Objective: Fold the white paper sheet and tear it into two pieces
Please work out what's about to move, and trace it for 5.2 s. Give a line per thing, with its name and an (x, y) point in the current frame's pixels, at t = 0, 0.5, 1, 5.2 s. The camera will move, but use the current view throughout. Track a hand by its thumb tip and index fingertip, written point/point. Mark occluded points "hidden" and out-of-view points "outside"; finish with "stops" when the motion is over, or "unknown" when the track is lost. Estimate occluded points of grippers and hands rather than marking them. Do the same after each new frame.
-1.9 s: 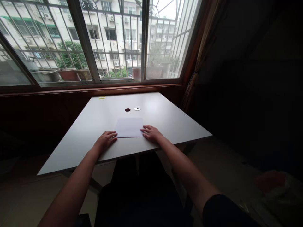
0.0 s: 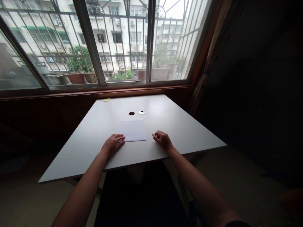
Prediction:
right hand: (154, 135)/(153, 138) (151, 138)/(149, 137) (151, 142)/(149, 137) outside

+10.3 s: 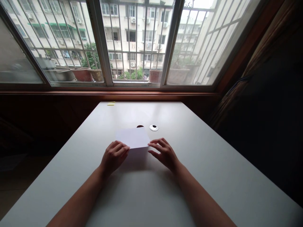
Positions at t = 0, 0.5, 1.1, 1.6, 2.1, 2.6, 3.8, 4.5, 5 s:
white paper sheet: (133, 138) (132, 141) (132, 142) (139, 139) (141, 138) (140, 135) (128, 143) (119, 143) (125, 143)
left hand: (127, 150)/(130, 150) (132, 155)/(135, 155) (132, 155)/(135, 155) (129, 152)/(131, 152) (121, 148)/(123, 148) (119, 146)/(120, 141) (133, 158)/(136, 157) (128, 152)/(131, 153) (133, 157)/(137, 156)
right hand: (151, 150)/(149, 145) (146, 153)/(144, 152) (146, 153)/(143, 153) (160, 143)/(156, 141) (163, 140)/(159, 139) (158, 143)/(155, 140) (140, 157)/(138, 158) (154, 147)/(151, 148) (142, 155)/(139, 154)

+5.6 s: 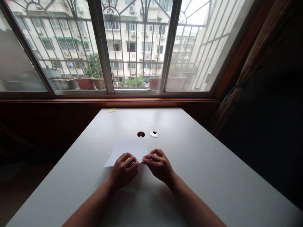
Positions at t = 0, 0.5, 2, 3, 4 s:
white paper sheet: (129, 150) (138, 148) (143, 146) (138, 146) (134, 151)
left hand: (137, 165)/(140, 165) (132, 160)/(134, 161) (127, 153)/(128, 150) (133, 159)/(136, 158) (137, 169)/(140, 170)
right hand: (146, 161)/(142, 161) (158, 151)/(155, 149) (164, 147)/(161, 146) (157, 152)/(154, 151) (147, 170)/(143, 171)

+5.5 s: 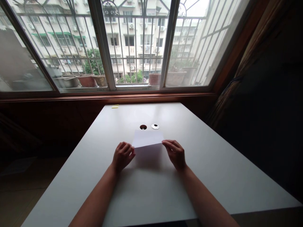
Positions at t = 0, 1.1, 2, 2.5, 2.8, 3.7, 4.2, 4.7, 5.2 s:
white paper sheet: (148, 139) (145, 132) (138, 152) (137, 153) (138, 153) (145, 148) (148, 155) (154, 156) (153, 160)
left hand: (133, 150)/(134, 150) (127, 141)/(122, 134) (123, 142)/(120, 136) (124, 142)/(124, 138) (125, 143)/(127, 141) (132, 151)/(137, 149) (131, 149)/(135, 143) (136, 157)/(139, 155) (136, 156)/(139, 151)
right hand: (165, 146)/(161, 143) (170, 139)/(168, 139) (160, 152)/(157, 152) (155, 156)/(151, 153) (154, 157)/(150, 152) (151, 160)/(149, 156) (149, 161)/(147, 157) (149, 162)/(146, 156) (144, 163)/(141, 158)

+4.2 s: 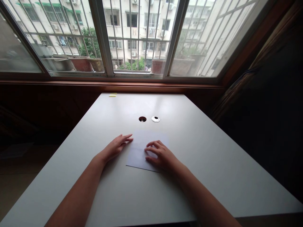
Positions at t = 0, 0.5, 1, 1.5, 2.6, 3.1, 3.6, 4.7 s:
white paper sheet: (147, 150) (154, 152) (152, 157) (152, 159) (151, 162) (151, 163) (158, 164) (160, 163)
left hand: (127, 143)/(133, 136) (133, 152)/(137, 149) (133, 151)/(137, 145) (132, 151)/(135, 148) (132, 149)/(136, 149) (130, 147)/(135, 142) (142, 171)/(145, 150) (139, 175)/(139, 151)
right hand: (148, 158)/(145, 152) (147, 158)/(145, 151) (141, 159)/(139, 153) (138, 157)/(138, 155) (136, 153)/(136, 155) (135, 154)/(136, 155) (149, 167)/(147, 155) (174, 166)/(171, 163)

